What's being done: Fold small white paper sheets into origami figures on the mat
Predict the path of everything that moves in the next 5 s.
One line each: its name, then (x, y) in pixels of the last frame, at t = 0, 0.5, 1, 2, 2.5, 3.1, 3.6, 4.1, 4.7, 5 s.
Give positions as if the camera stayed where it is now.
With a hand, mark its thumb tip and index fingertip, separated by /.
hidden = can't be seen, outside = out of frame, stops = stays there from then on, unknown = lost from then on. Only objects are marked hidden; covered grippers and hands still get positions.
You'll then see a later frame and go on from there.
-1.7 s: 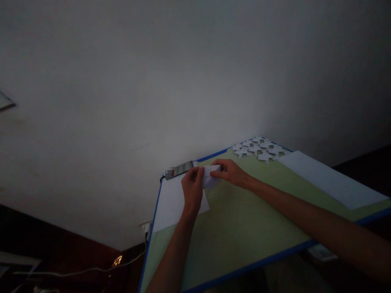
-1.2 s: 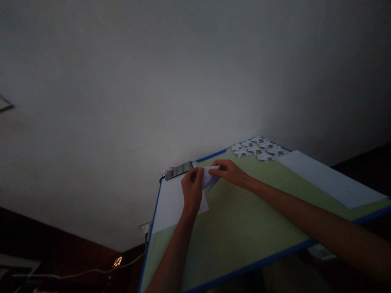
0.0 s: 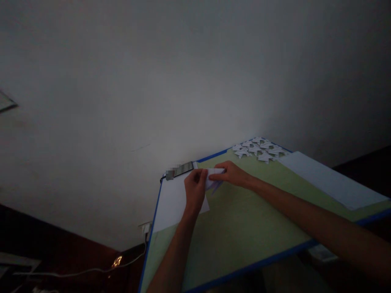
left hand: (207, 170)/(208, 174) (208, 171)/(210, 174) (207, 172)/(208, 175) (211, 171)/(214, 177) (217, 173)/(216, 175) (216, 174)/(214, 175) (215, 173)/(214, 171) (215, 174)/(214, 174) (212, 173)/(211, 173) (212, 173)/(212, 173)
right hand: (209, 178)/(217, 179) (211, 169)/(216, 172) (210, 171)/(216, 174) (212, 166)/(215, 170) (214, 160)/(215, 164) (212, 166)/(216, 171) (212, 164)/(213, 167) (210, 167)/(213, 171) (210, 173)/(210, 173) (213, 175)/(211, 174)

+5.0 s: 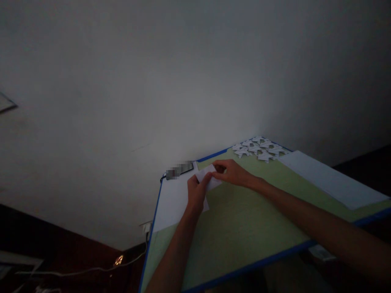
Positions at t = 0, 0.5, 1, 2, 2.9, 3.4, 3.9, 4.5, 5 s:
folded white origami paper: (208, 177) (210, 177) (209, 177) (207, 175) (208, 169) (206, 172) (211, 174) (210, 176) (210, 168)
left hand: (212, 172)/(212, 172) (212, 174)/(212, 177) (211, 173)/(211, 176) (214, 175)/(212, 174) (206, 169)/(208, 170) (211, 172)/(210, 171) (216, 178)/(215, 182) (213, 176)/(213, 175) (212, 171)/(212, 169)
right hand: (213, 174)/(211, 174) (213, 177)/(206, 167) (217, 176)/(207, 166) (214, 174)/(207, 165) (214, 168)/(210, 162) (212, 169)/(210, 163) (217, 176)/(218, 176) (217, 172)/(211, 172) (214, 169)/(214, 165)

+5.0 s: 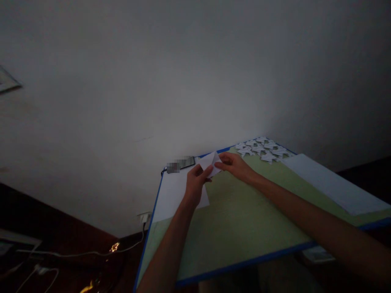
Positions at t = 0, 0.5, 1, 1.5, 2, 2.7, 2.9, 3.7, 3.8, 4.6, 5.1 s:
folded white origami paper: (211, 164) (213, 171) (220, 181) (223, 182) (220, 176) (222, 178) (223, 179) (223, 180) (223, 179) (228, 179) (231, 180)
left hand: (213, 167)/(213, 166) (216, 173)/(216, 172) (217, 182)/(215, 169) (220, 180)/(216, 169) (223, 172)/(218, 169) (226, 173)/(225, 176) (227, 174)/(225, 175) (228, 175)/(225, 179) (227, 175)/(225, 178) (230, 176)/(226, 173) (227, 173)/(226, 171)
right hand: (215, 165)/(215, 162) (217, 173)/(212, 162) (232, 188)/(221, 179) (236, 194)/(225, 182) (234, 184)/(226, 175) (239, 185)/(226, 174) (239, 184)/(226, 175) (236, 181)/(230, 181) (237, 182)/(229, 180) (231, 174)/(232, 170) (232, 173)/(229, 170)

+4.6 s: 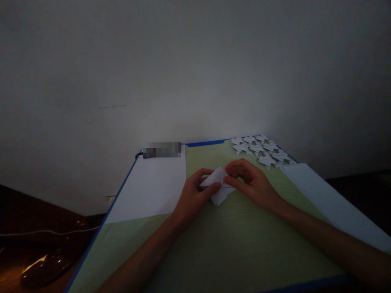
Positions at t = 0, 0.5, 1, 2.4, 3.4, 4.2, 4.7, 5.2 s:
folded white origami paper: (219, 185) (223, 187) (226, 190) (225, 185) (223, 186) (222, 188) stops
left hand: (223, 183)/(218, 175) (220, 178)/(218, 173) stops
right hand: (225, 180)/(227, 174) (226, 179)/(223, 172) (226, 181)/(222, 176) (226, 180)/(226, 180) (223, 183)/(222, 181) stops

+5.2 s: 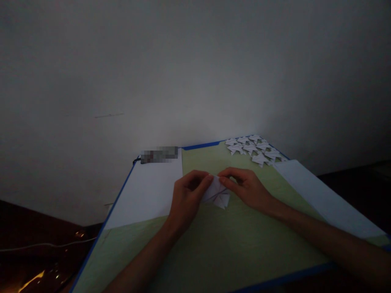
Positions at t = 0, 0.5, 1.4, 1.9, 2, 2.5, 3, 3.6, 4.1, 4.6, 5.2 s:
folded white origami paper: (217, 190) (215, 189) (216, 182) (215, 187) (216, 183) (207, 173) (210, 177) (210, 178) (212, 180) (209, 178) (208, 177)
left hand: (214, 177)/(212, 180) (212, 177)/(210, 180) (219, 184)/(214, 179) (222, 187)/(216, 179) (221, 188)/(215, 176) (217, 182)/(213, 177) (217, 184)/(214, 179) (217, 185)/(214, 176) (218, 187)/(216, 178) (217, 184)/(214, 175) (216, 184)/(214, 176)
right hand: (219, 179)/(216, 182) (219, 179)/(220, 185) (218, 179)/(219, 186) (222, 175)/(222, 170) (223, 173)/(225, 168) (221, 178)/(229, 176) (221, 175)/(217, 161) (220, 174)/(217, 161) (220, 168)/(221, 165) (216, 176)/(216, 160) (218, 177)/(221, 167)

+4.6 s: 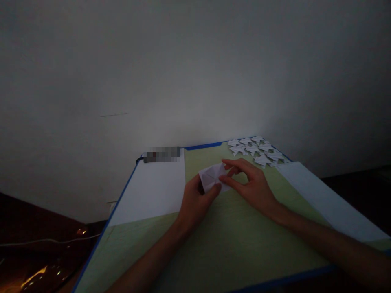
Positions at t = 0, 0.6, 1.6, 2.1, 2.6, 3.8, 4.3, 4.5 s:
folded white origami paper: (214, 178) (213, 178) (212, 177) (210, 176) (209, 176) (219, 188) stops
left hand: (223, 185)/(219, 175) (221, 184)/(218, 176) (220, 179)/(219, 181) (219, 178)/(218, 180) (217, 176)/(216, 177) (223, 186)/(223, 183) (221, 183)/(219, 183) (221, 183)/(220, 184)
right hand: (221, 177)/(221, 161) (223, 178)/(226, 168) (229, 179)/(224, 177) (226, 182)/(220, 175) (224, 178)/(226, 174) (227, 186)/(225, 180) stops

